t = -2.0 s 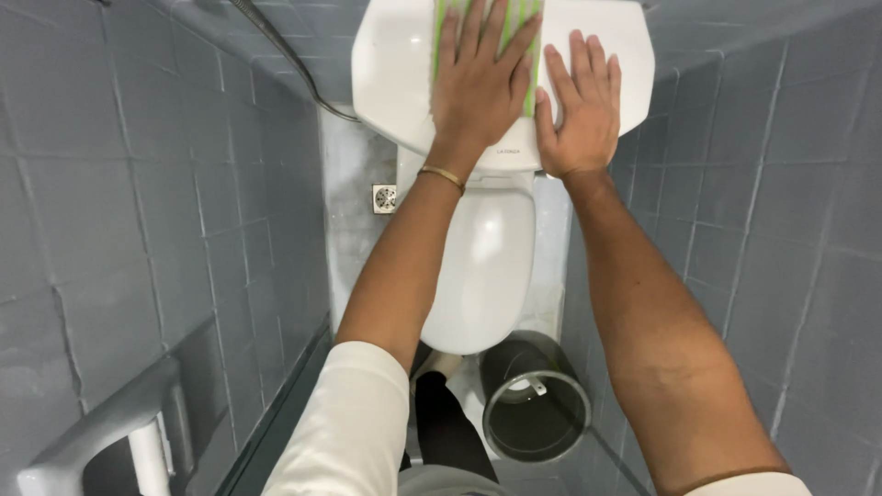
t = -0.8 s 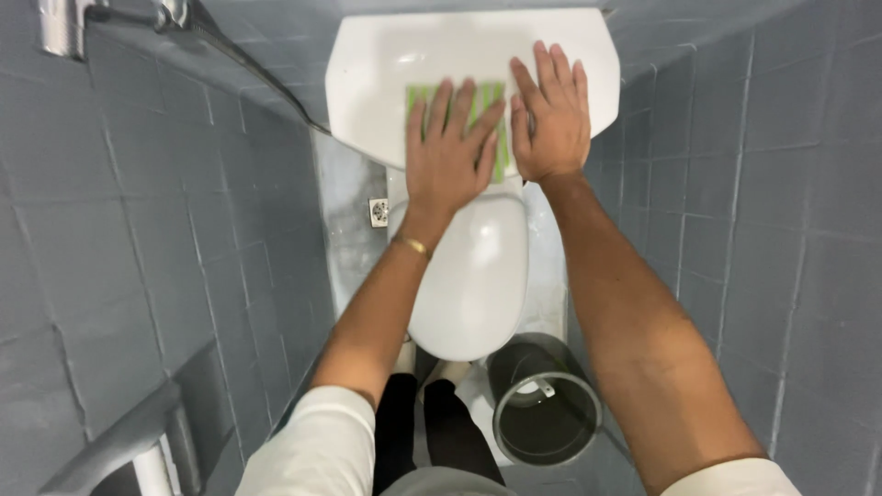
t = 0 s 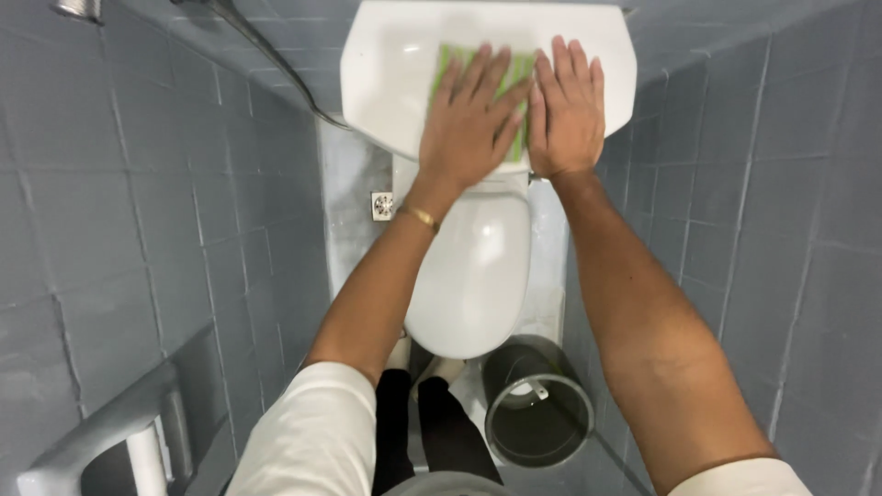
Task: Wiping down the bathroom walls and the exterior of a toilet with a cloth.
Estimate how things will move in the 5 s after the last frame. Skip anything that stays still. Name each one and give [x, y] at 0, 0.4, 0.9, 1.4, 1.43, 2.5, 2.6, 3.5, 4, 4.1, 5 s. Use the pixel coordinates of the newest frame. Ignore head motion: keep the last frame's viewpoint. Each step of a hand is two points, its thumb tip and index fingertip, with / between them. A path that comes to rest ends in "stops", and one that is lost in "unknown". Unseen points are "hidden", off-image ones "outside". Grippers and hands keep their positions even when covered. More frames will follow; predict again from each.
green striped cloth: [482, 103] [484, 124] [484, 124] [488, 123] [488, 122] [585, 72] [592, 59] [604, 77] [573, 103] [542, 121] [560, 82]
left hand: [520, 113]/[527, 75] [453, 89]/[469, 41] [445, 77]/[443, 33] stops
right hand: [537, 91]/[539, 50] [533, 93]/[540, 48] [526, 93]/[538, 48] [450, 130]/[452, 86] [450, 129]/[451, 85] [539, 63]/[579, 25] [551, 41]/[590, 8] [577, 67]/[607, 32] [538, 92]/[570, 57] [501, 117]/[524, 77] [529, 75]/[561, 35]

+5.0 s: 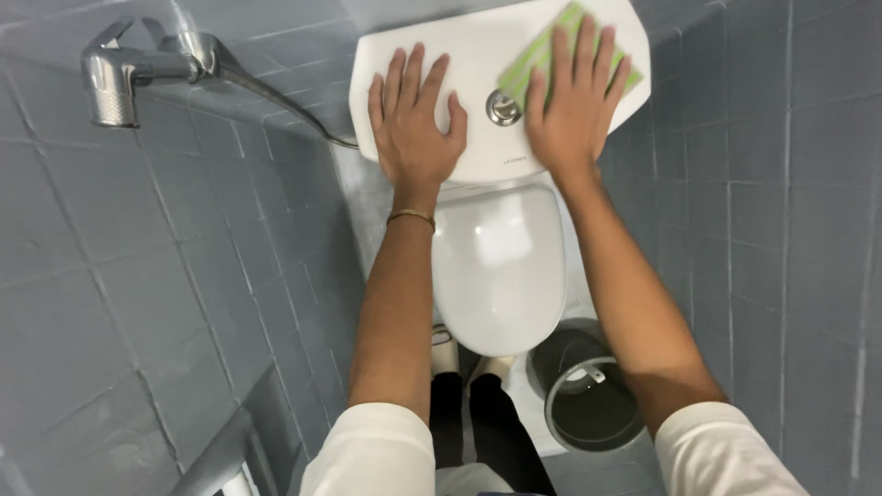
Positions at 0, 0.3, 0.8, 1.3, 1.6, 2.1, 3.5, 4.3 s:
green striped cloth: [569, 76] [588, 63] [533, 103] [579, 89] [586, 91] [603, 91] [596, 82] [599, 45]
right hand: [535, 74]/[563, 27] [558, 53]/[592, 7] [495, 104]/[518, 57] [541, 80]/[581, 36] [551, 81]/[593, 43] [579, 78]/[618, 46] [561, 64]/[587, 35] [561, 32]/outside

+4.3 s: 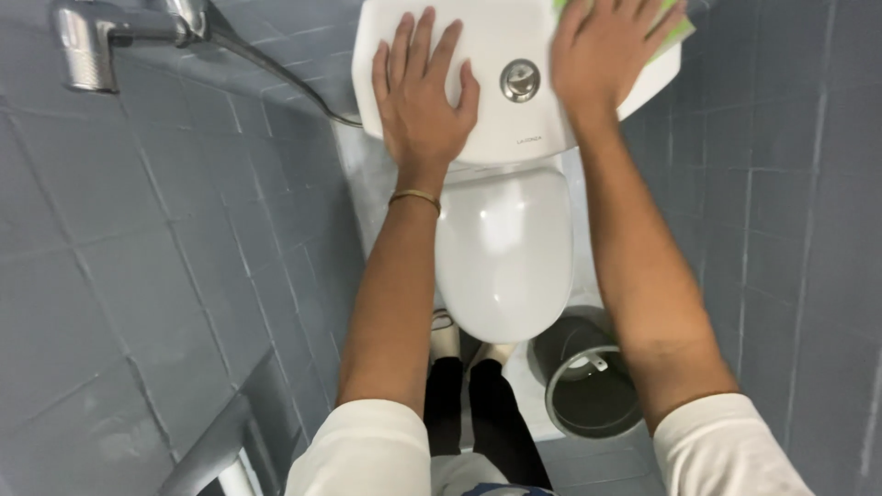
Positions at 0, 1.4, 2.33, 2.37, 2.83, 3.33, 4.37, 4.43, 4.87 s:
green striped cloth: [623, 17] [535, 125] [555, 56] [518, 108] [525, 99] [531, 95] [542, 88] [542, 88] [550, 80]
left hand: [465, 64]/[455, 21] [460, 65]/[450, 25] [447, 65]/[438, 33] [445, 66]/[439, 33] [440, 68]/[442, 24] [448, 59]/[439, 27] stops
right hand: [581, 2]/outside [502, 125]/[534, 88] [514, 45]/[528, 10] [513, 44]/[525, 13] [475, 107]/[479, 58] unknown

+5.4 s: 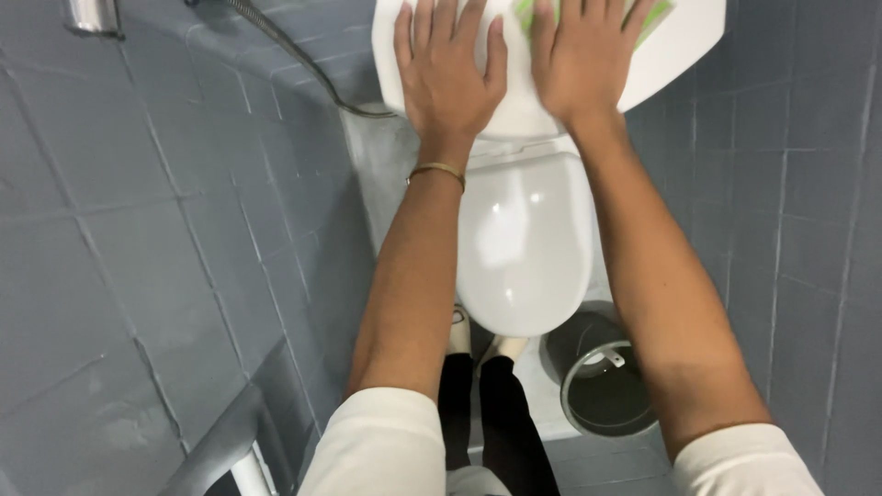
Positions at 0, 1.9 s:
green striped cloth: [593, 14] [577, 37]
right hand: [540, 12]/outside [527, 33]/[536, 23]

